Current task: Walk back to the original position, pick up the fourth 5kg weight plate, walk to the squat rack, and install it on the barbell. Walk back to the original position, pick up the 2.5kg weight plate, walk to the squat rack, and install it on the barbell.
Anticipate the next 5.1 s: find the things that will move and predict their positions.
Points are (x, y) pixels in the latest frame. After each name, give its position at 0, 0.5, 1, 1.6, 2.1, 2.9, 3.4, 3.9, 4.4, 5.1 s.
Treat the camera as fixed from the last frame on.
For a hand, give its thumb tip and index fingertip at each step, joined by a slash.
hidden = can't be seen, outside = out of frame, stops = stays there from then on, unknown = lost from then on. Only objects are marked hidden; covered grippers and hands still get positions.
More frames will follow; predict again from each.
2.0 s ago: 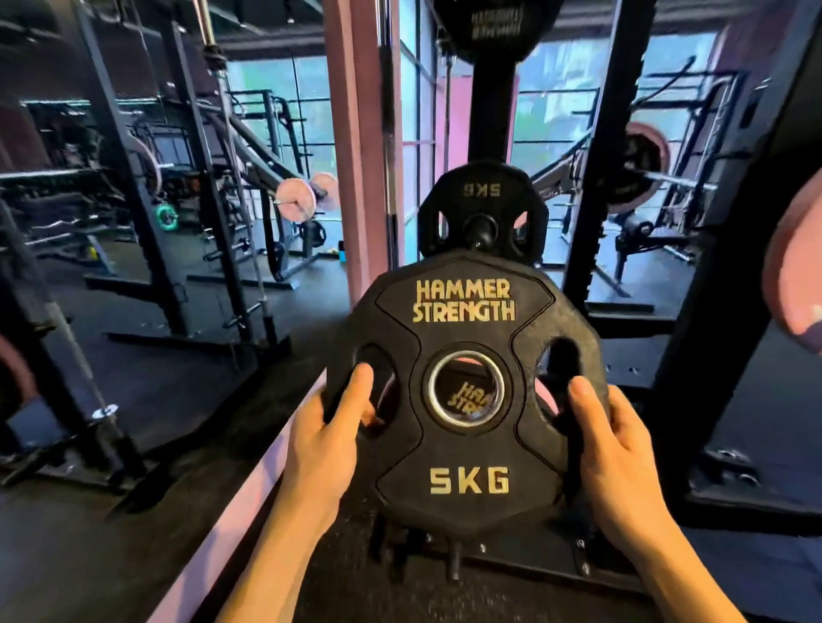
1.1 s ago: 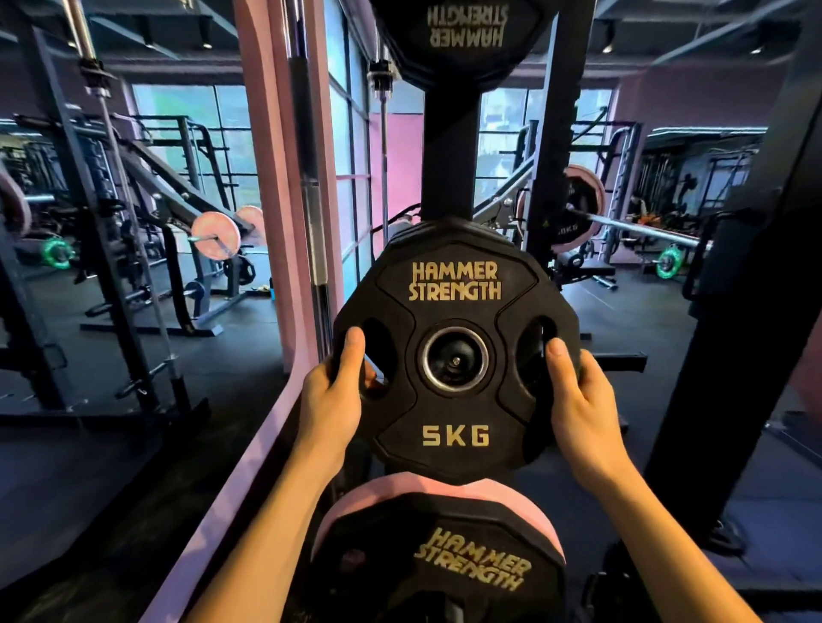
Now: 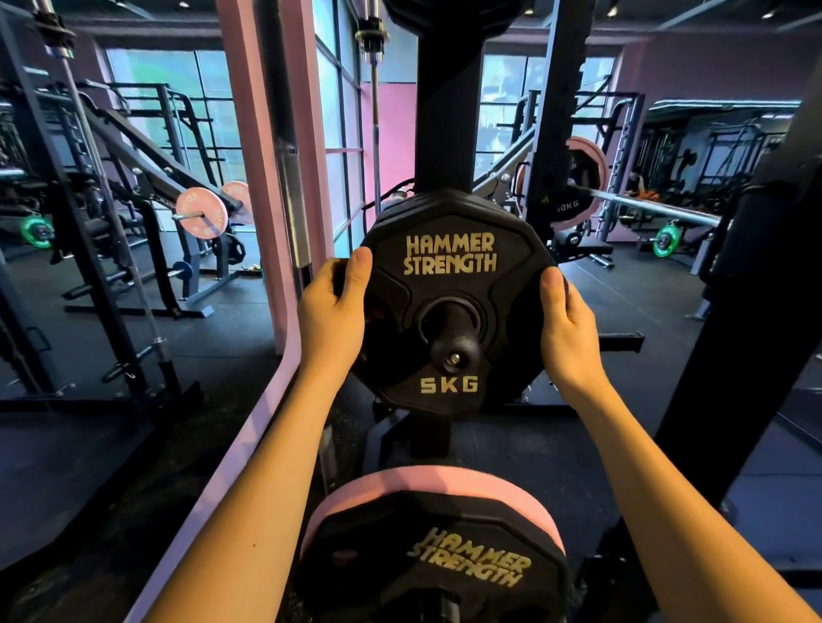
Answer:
black 5kg Hammer Strength plate: (450, 315) (445, 289) (445, 289) hidden hidden hidden hidden hidden hidden hidden
left hand: (357, 251)/(367, 273) (359, 505)/(359, 516) outside outside unknown
right hand: (548, 272)/(519, 290) (540, 478)/(535, 510) outside unknown

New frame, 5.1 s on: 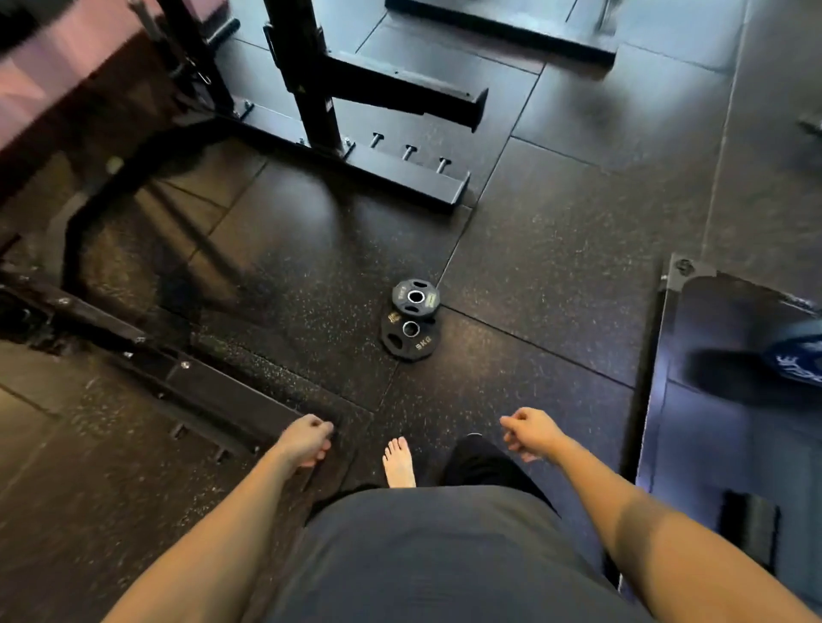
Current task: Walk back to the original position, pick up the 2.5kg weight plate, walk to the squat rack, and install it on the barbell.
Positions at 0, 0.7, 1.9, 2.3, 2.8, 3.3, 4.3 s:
small black 2.5kg Hammer Strength plate: (415, 297) (415, 297) (405, 274) (390, 194) (338, 87) (269, 255) hidden
left hand: (328, 428)/(329, 437) (412, 311)/(417, 312) (388, 275)/(384, 271) (360, 180)/(358, 189) (288, 83)/(284, 102) (262, 378)/(272, 333) unknown
right hand: (505, 422)/(512, 434) (466, 241)/(471, 249) (420, 263)/(424, 271) (417, 182)/(418, 193) (389, 39)/(395, 70) (307, 171)/(297, 201) unknown

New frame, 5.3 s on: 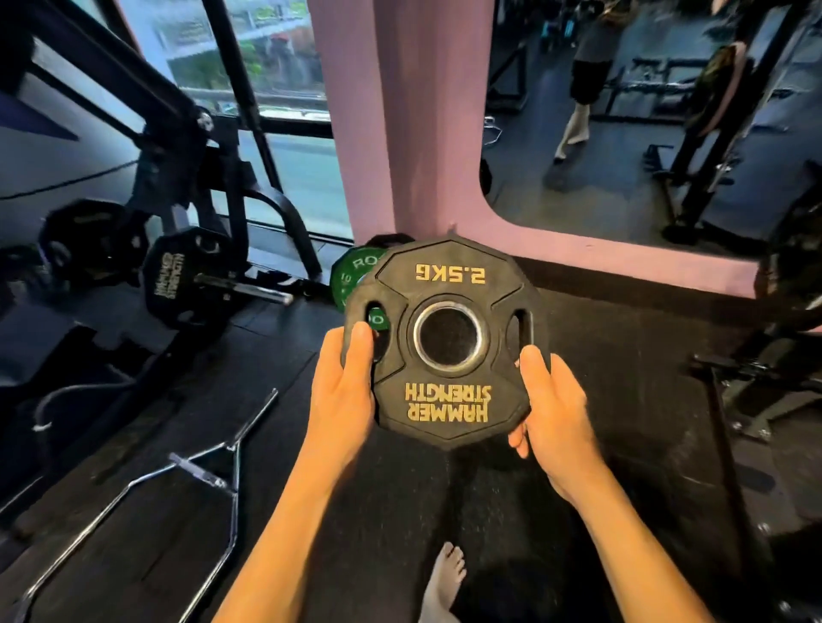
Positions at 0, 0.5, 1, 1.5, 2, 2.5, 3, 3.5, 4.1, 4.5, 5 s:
small black 2.5kg Hammer Strength plate: (448, 338) (442, 174) (473, 111) (579, 68) outside outside outside outside outside outside outside
left hand: (364, 316)/(382, 337) (396, 164)/(409, 172) (447, 99)/(454, 105) (560, 60)/(566, 69) outside/(708, 1) outside outside outside outside outside outside
right hand: (522, 341)/(509, 360) (482, 177)/(476, 188) (505, 111)/(499, 134) (604, 79)/(596, 103) (722, 11)/(720, 24) outside outside outside outside outside outside

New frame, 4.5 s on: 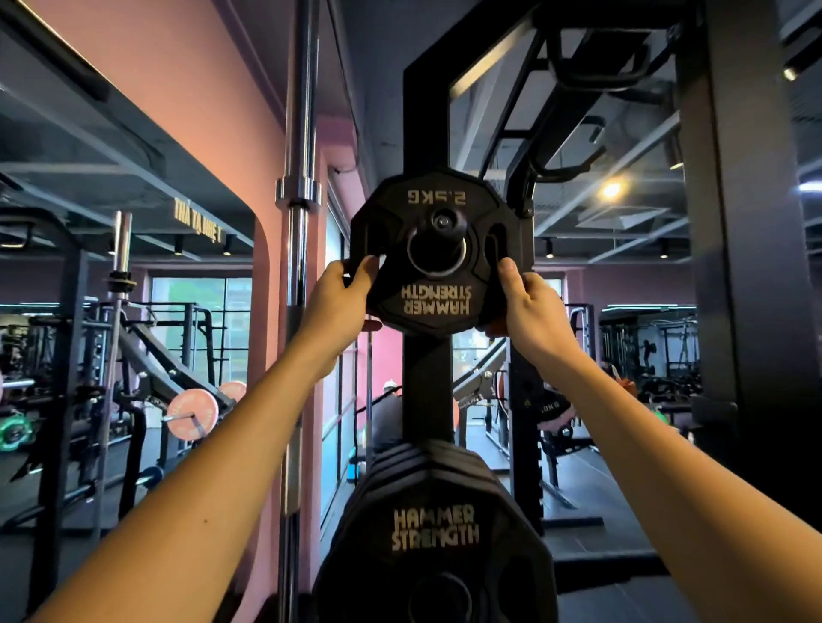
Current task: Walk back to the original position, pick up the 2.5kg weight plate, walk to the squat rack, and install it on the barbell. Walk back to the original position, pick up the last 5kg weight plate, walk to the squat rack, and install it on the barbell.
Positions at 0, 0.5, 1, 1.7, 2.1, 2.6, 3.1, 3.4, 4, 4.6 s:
small black 2.5kg Hammer Strength plate: (437, 251) (429, 296) hidden hidden hidden hidden hidden hidden hidden hidden
left hand: (370, 257)/(371, 267) (335, 575)/(339, 588) outside unknown
right hand: (504, 256)/(492, 295) (552, 514)/(541, 550) outside unknown

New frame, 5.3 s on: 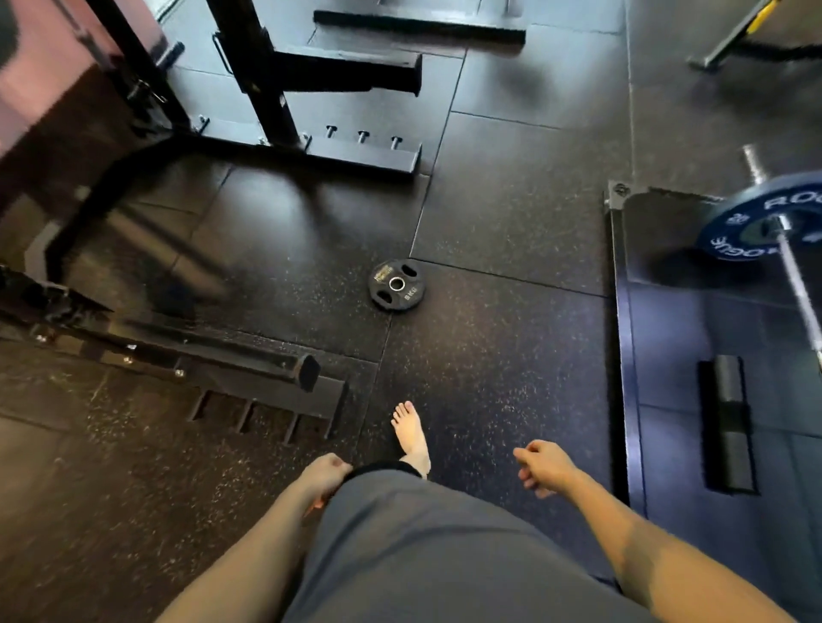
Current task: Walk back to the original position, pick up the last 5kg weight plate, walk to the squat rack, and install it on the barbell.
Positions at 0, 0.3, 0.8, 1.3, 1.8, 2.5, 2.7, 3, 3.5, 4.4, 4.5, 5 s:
black 5kg Hammer Strength plate: (397, 285) (397, 285) (397, 285) (397, 285) (399, 290) (386, 277) (375, 249) (358, 177) (299, 55) (208, 375) (174, 538) outside
left hand: (348, 464)/(348, 472) (340, 334)/(341, 339) (361, 262)/(365, 266) (374, 283)/(371, 288) (381, 297)/(372, 302) (367, 281)/(365, 287) (357, 254)/(358, 254) (327, 167)/(329, 176) (225, 45)/(255, 59) (216, 605)/(189, 536) outside unknown
right hand: (517, 451)/(525, 463) (493, 312)/(500, 319) (452, 209)/(458, 210) (412, 248)/(418, 250) (410, 271)/(415, 266) (403, 256)/(407, 258) (396, 228)/(400, 232) (388, 152)/(390, 154) outside/(341, 12) (153, 251)/(168, 304) (93, 369)/(133, 420) outside

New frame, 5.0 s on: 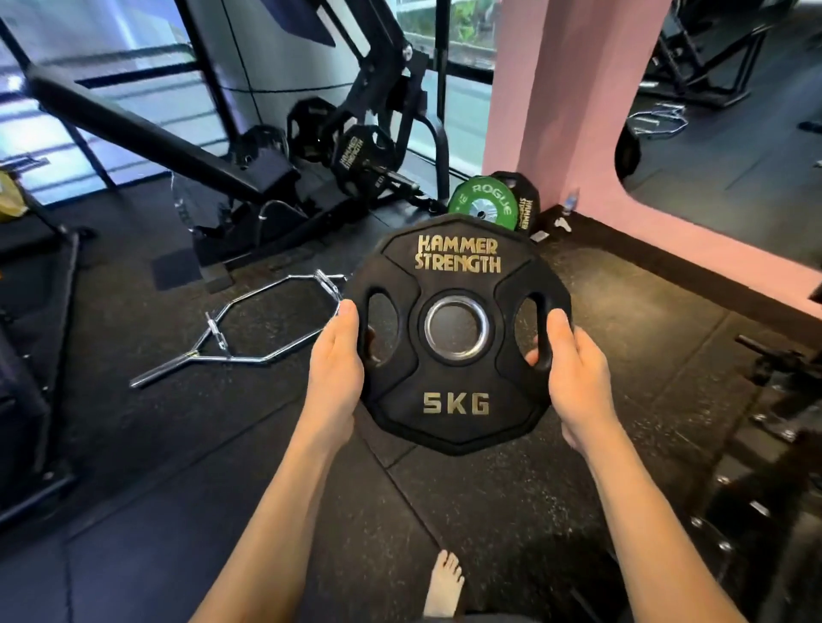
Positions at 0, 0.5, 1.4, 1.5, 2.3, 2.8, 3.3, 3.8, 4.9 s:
black 5kg Hammer Strength plate: (456, 330) (430, 168) (498, 76) (508, 67) (597, 48) (683, 50) (782, 28) outside outside
left hand: (347, 288)/(381, 300) (368, 148)/(379, 172) (468, 55)/(474, 70) (477, 50)/(482, 66) (580, 30)/(579, 48) (680, 27)/(675, 47) (793, 6)/(797, 17) outside outside
right hand: (554, 298)/(529, 334) (494, 159)/(480, 184) (539, 67)/(528, 84) (546, 64)/(535, 79) (624, 44)/(611, 62) (708, 48)/(690, 61) (789, 29)/(770, 41) outside outside

